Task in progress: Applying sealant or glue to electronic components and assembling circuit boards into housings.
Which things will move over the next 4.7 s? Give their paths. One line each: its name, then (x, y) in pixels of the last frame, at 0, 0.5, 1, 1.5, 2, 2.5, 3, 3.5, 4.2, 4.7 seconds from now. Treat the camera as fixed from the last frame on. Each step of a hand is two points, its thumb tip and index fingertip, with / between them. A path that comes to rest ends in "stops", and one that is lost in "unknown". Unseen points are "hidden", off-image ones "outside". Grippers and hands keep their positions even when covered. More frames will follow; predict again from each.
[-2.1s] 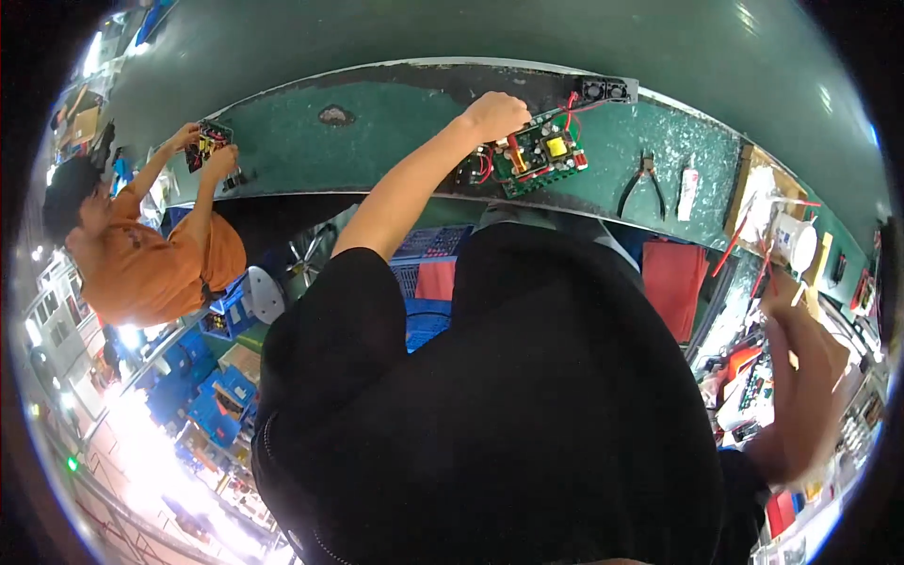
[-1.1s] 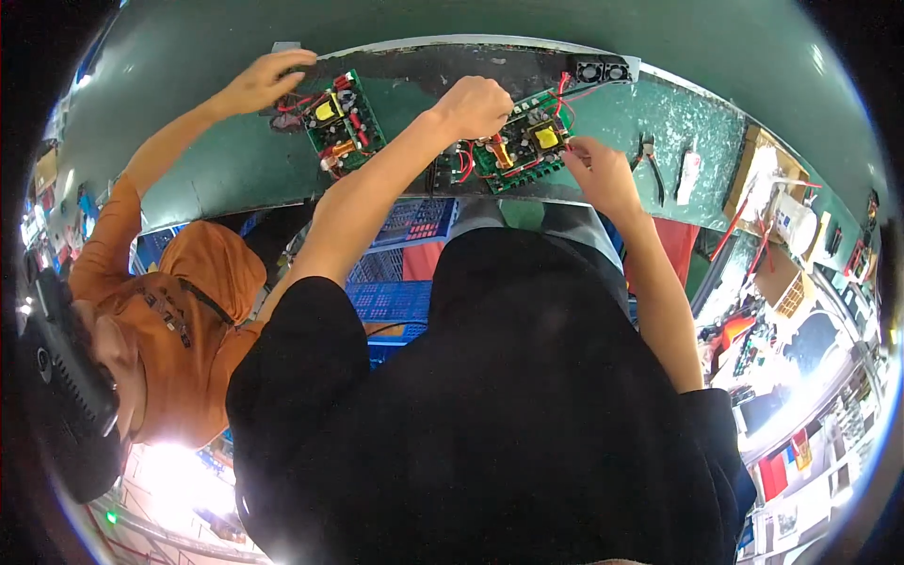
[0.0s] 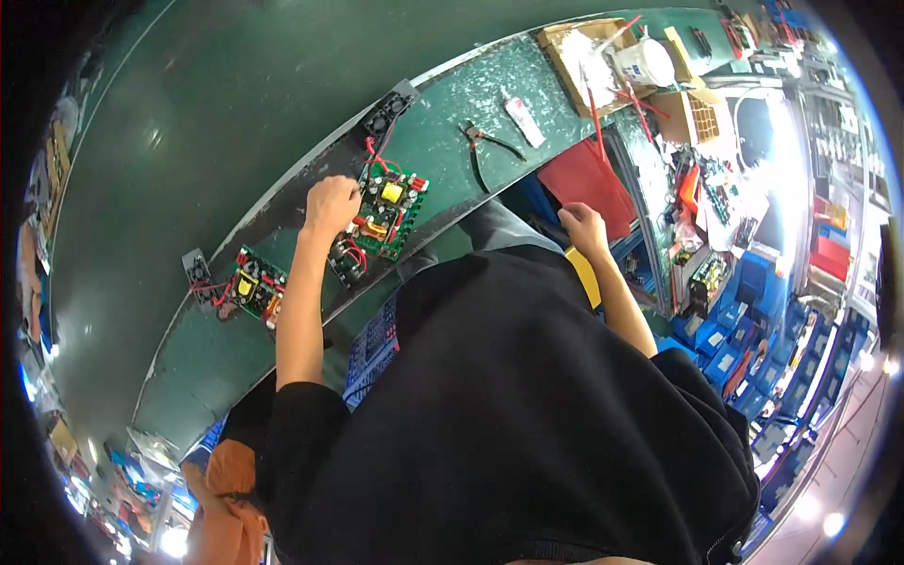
green circuit board with wired black panels: (386, 209) (362, 218) (342, 242) (354, 223) (381, 212) stops
red applicator stick with white-coated tip: (595, 120) (618, 98) (641, 68) (603, 35) (375, 92) (366, 113) (368, 111) (373, 105) (380, 104) (390, 103)
left hand: (358, 191)/(355, 191) (403, 191)/(381, 211) (363, 235)/(374, 241) (355, 223)/(345, 255) (433, 162)/(405, 154) (430, 195)/(416, 186) stops
right hand: (566, 212)/(569, 205) (629, 121)/(628, 118) (642, 68)/(638, 73) (624, 35)/(615, 36) (387, 75)/(382, 69) (380, 102)/(374, 92) (381, 96)/(377, 82) (386, 88)/(381, 74) (393, 90)/(385, 78) (400, 88)/(393, 75)

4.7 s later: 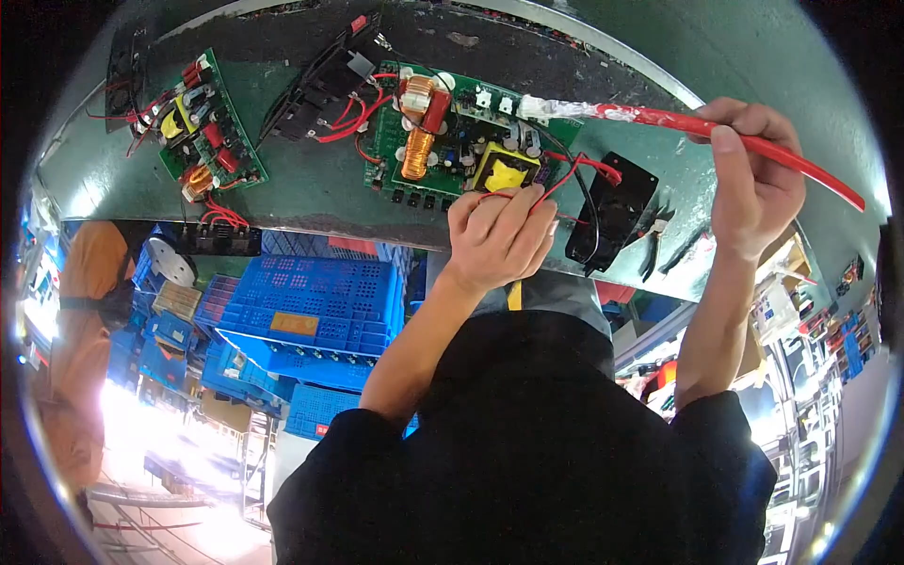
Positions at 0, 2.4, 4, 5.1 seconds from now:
green circuit board with wired black panels: (469, 141) (461, 81) (461, 161) (123, 169)
red applicator stick with white-coated tip: (698, 127) (730, 315) stops
left hand: (549, 219)/(554, 204) (407, 283)/(403, 278) (364, 162)/(379, 151) (138, 194)/(138, 184)
right hand: (725, 131)/(745, 111) (723, 254)/(721, 235) (596, 216)/(581, 173) (616, 221)/(611, 193)

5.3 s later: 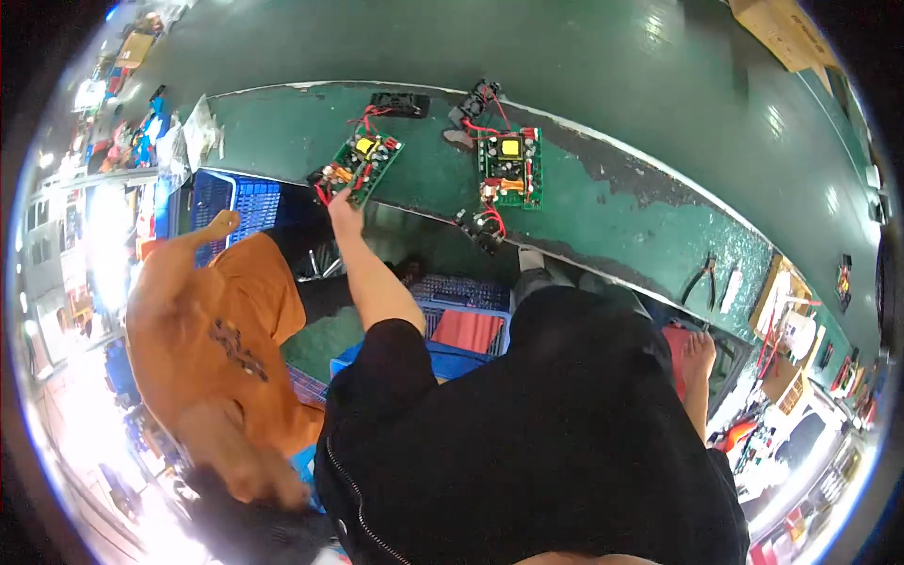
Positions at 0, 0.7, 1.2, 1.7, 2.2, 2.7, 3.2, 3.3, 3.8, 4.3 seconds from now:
green circuit board with wired black panels: (508, 167) (510, 167) (520, 173) (598, 202) (605, 212) (620, 214) (620, 211) (614, 211) stops
white sealant tube with red print: (732, 287) (732, 287) (732, 287) (732, 287) (732, 287) (732, 287) (725, 280) (721, 280) (778, 231) (725, 141)
left hand: (352, 197)/(349, 188) (421, 208)/(421, 212) (498, 224)/(519, 225) (621, 261)/(627, 270) (555, 223)/(516, 220) (589, 233)/(576, 207) (599, 229)/(591, 221) (591, 227)/(583, 219) (578, 233)/(577, 215) (593, 245)/(585, 221)
right hand: (711, 335)/(702, 325) (512, 243)/(519, 249) (549, 230)/(544, 231) (669, 241)/(663, 242) (680, 222)/(673, 226) (691, 250)/(697, 249) (713, 288)/(723, 298) (712, 289)/(721, 296) (780, 242)/(780, 237) (728, 152)/(728, 149)

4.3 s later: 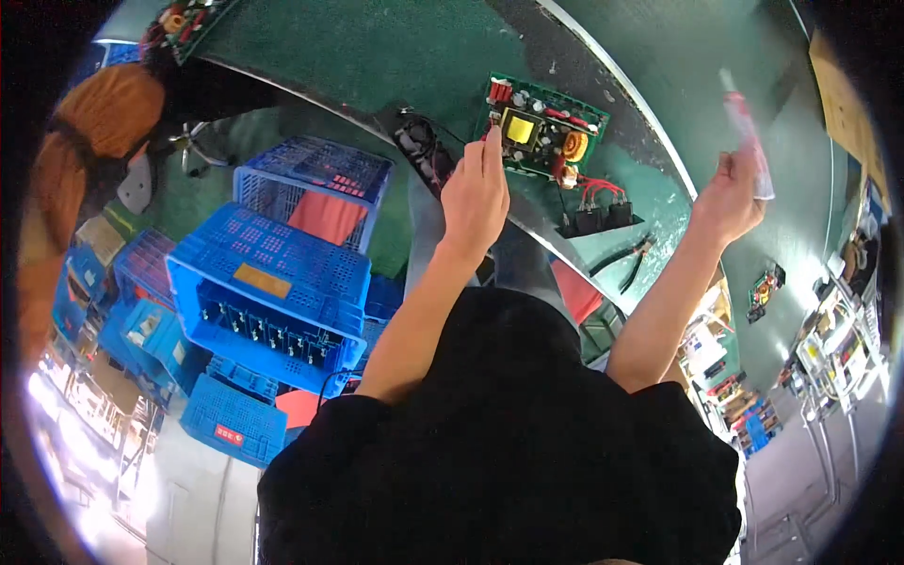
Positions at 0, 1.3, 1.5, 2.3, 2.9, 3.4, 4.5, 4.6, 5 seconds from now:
white sealant tube with red print: (747, 138) (547, 89) (541, 92) (529, 100) (522, 109) (599, 78) (521, 122) (517, 126) (552, 119)
right hand: (746, 155)/(746, 150) (525, 101)/(527, 91) (520, 109)/(524, 98) (510, 108)/(514, 98) (510, 105)/(509, 96) (597, 78)/(592, 68) (517, 110)/(515, 103) (520, 114)/(515, 104) (533, 108)/(531, 101)

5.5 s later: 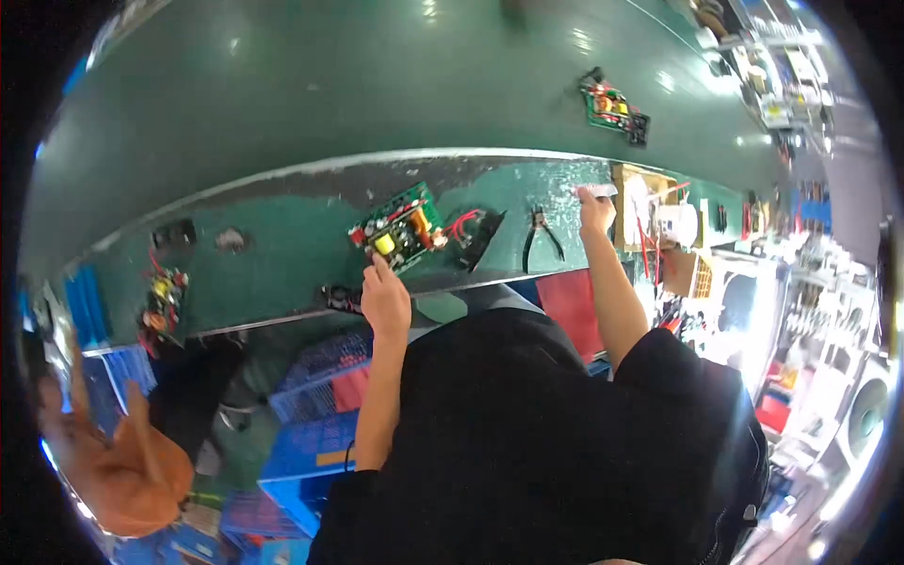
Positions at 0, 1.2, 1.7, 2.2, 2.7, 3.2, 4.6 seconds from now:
green circuit board with wired black panels: (400, 230) (398, 244) (395, 242) (413, 234) (391, 235) (403, 249) (407, 235)
green circuit board with wired black panels: (610, 107) (585, 92) (423, 76) (322, 179) (260, 187) (266, 162) (288, 219)
white sealant tube with red print: (595, 191) (593, 235) stops
left hand: (394, 270)/(379, 255) (367, 309)/(367, 314) (386, 295)/(383, 306) (398, 286)/(389, 284) (382, 304)/(383, 302) (246, 208)/(267, 170) (456, 248)/(436, 244)
right hand: (583, 187)/(589, 192) (615, 83)/(610, 80) (451, 47)/(449, 45) (287, 222)/(284, 221) (241, 224)/(249, 216) (273, 177)/(267, 179) (597, 259)/(594, 260)

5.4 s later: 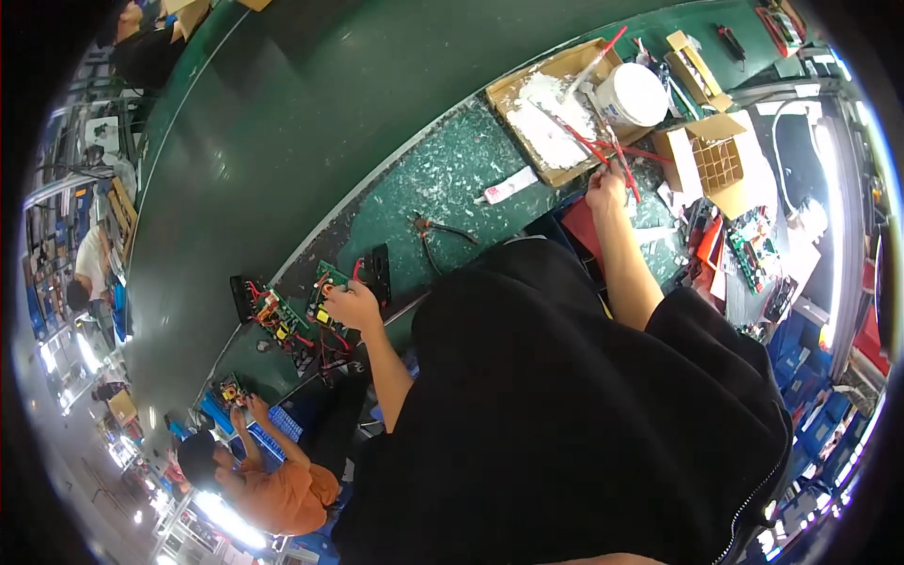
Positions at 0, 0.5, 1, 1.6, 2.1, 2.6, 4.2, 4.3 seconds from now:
green circuit board with wired black panels: (332, 299) (341, 298) (334, 311) (310, 315) (315, 312) (327, 306) (328, 294) (329, 294)
red applicator stick with white-coated tip: (582, 143) (585, 118) (445, 140) (357, 177) (421, 216) (483, 194) (455, 251) (456, 252)
left hand: (352, 281)/(345, 286) (352, 292)/(350, 305) (366, 301)/(373, 317) (345, 318)/(318, 301) (360, 313)/(335, 280) (380, 296)/(361, 275) (325, 283)/(316, 286) (324, 283)/(315, 286)
right hand: (616, 158)/(613, 160) (575, 114)/(581, 108) (461, 126)/(458, 124) (363, 160)/(360, 160) (450, 197)/(446, 202) (520, 181)/(513, 183) (489, 241)/(488, 236) (490, 242)/(488, 237)

